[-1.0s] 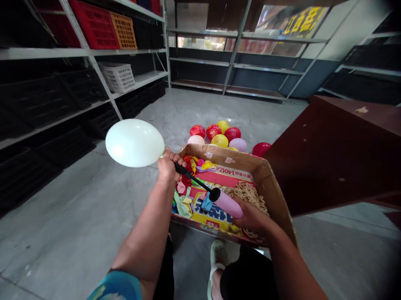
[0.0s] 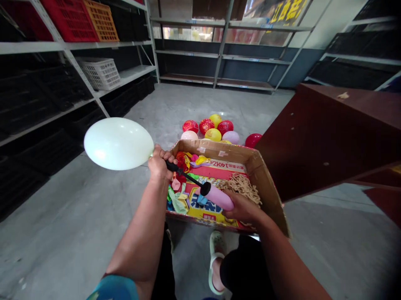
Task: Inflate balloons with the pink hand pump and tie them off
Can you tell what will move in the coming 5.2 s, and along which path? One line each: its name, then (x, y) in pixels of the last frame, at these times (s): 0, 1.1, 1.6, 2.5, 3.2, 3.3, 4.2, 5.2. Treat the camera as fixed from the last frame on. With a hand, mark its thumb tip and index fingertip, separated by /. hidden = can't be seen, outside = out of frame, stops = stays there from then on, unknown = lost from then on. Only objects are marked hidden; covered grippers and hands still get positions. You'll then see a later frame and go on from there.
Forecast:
pink hand pump: (212, 193) (207, 189) (207, 190) (206, 191) stops
white balloon: (119, 143) (136, 144) (117, 138) (113, 138) (139, 148) (132, 145) (136, 147) (118, 142)
left hand: (160, 144)/(160, 158) (174, 147)/(175, 161) (166, 143)/(166, 157) (160, 144)/(161, 158) (176, 151)/(177, 163) (171, 149)/(172, 162) (173, 150)/(175, 163) (164, 150)/(164, 161)

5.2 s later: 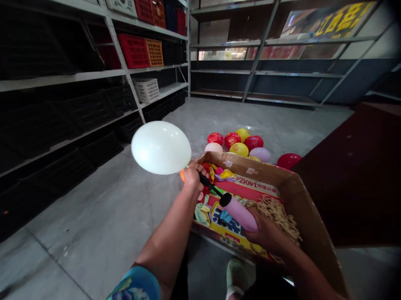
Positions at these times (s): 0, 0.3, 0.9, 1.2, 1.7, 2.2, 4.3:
pink hand pump: (232, 207) (238, 211) (233, 207) (240, 212) (230, 204) (237, 210) (241, 236)
white balloon: (161, 148) (159, 151) (165, 149) (156, 151) (173, 152) (160, 150) (291, 178)
left hand: (197, 159)/(195, 169) (191, 158)/(191, 168) (199, 158)/(198, 170) (190, 156)/(190, 166) (205, 162)/(206, 174) (195, 158)/(195, 168) (256, 210)/(253, 211)
right hand: (248, 232)/(244, 222) (255, 236)/(249, 225) (248, 231)/(244, 221) (258, 239)/(251, 228) (243, 228)/(239, 216) (254, 236)/(247, 226) (254, 208)/(249, 196)

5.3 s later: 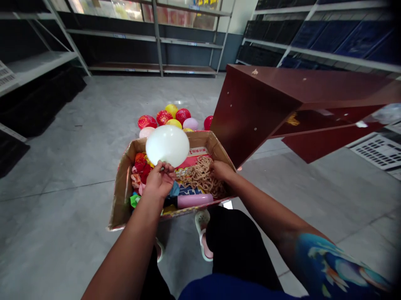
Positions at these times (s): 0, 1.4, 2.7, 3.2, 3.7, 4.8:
white balloon: (167, 147) (156, 129) (163, 138) (172, 129) (169, 126) (146, 130)
right hand: (212, 174)/(209, 172) (174, 161)/(180, 163) (170, 160)/(177, 175) unknown

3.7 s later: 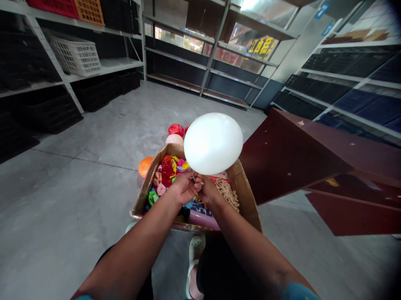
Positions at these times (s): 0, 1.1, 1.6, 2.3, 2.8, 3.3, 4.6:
white balloon: (213, 143) (194, 140) (266, 166) (196, 151) (203, 142) (199, 143) (198, 146)
tan rubber band: hidden (202, 174) (208, 181) (197, 175) stops
left hand: (198, 174)/(196, 173) (201, 174)/(200, 176) (221, 192)/(215, 193) (195, 171)/(195, 179) (194, 173)/(196, 179) stops
right hand: (194, 174)/(193, 177) (207, 172)/(204, 172) unknown

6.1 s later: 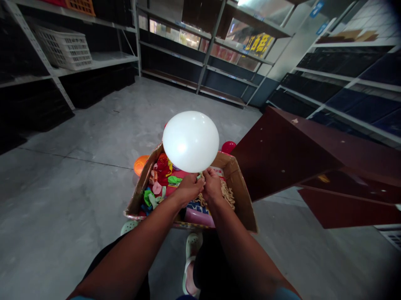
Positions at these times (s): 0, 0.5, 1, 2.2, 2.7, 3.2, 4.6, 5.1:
pink hand pump: (195, 217) (195, 217) (195, 217) (195, 217) (195, 217) (196, 216) (191, 189) (189, 189)
white balloon: (190, 142) (198, 143) (203, 139) hidden hidden hidden hidden hidden
light blue balloon: hidden hidden hidden (185, 189) (189, 179) (180, 160) (156, 155) (158, 157)
right hand: (203, 169)/(204, 172) (199, 171)/(200, 173) (197, 168)/(197, 171) (186, 175)/(187, 176) (195, 183)/(192, 179) (199, 217)/(201, 211) (197, 203)/(195, 189) (192, 203)/(192, 188)

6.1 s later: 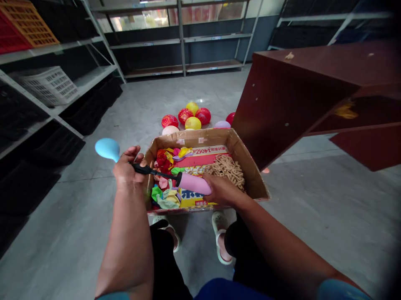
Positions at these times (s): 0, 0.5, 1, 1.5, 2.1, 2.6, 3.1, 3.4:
pink hand pump: (187, 182) (176, 180) (185, 179) (183, 175) (185, 177) (190, 178) (184, 177) (183, 178)
light blue balloon: (107, 149) (124, 151) (116, 142) (135, 144) (122, 147) (95, 152) (120, 148) (108, 148)
left hand: (134, 154)/(132, 150) (153, 159)/(148, 156) (144, 151)/(138, 151) (162, 152)/(158, 154) (152, 152)/(146, 158) (136, 152)/(131, 157) (153, 155)/(149, 160) (145, 153)/(140, 157)
right hand: (205, 197)/(201, 183) (195, 195)/(193, 180) (205, 195)/(202, 180) (203, 191)/(201, 177) (205, 191)/(202, 178) (211, 190)/(206, 182) (202, 190)/(198, 180) (203, 190)/(198, 181)

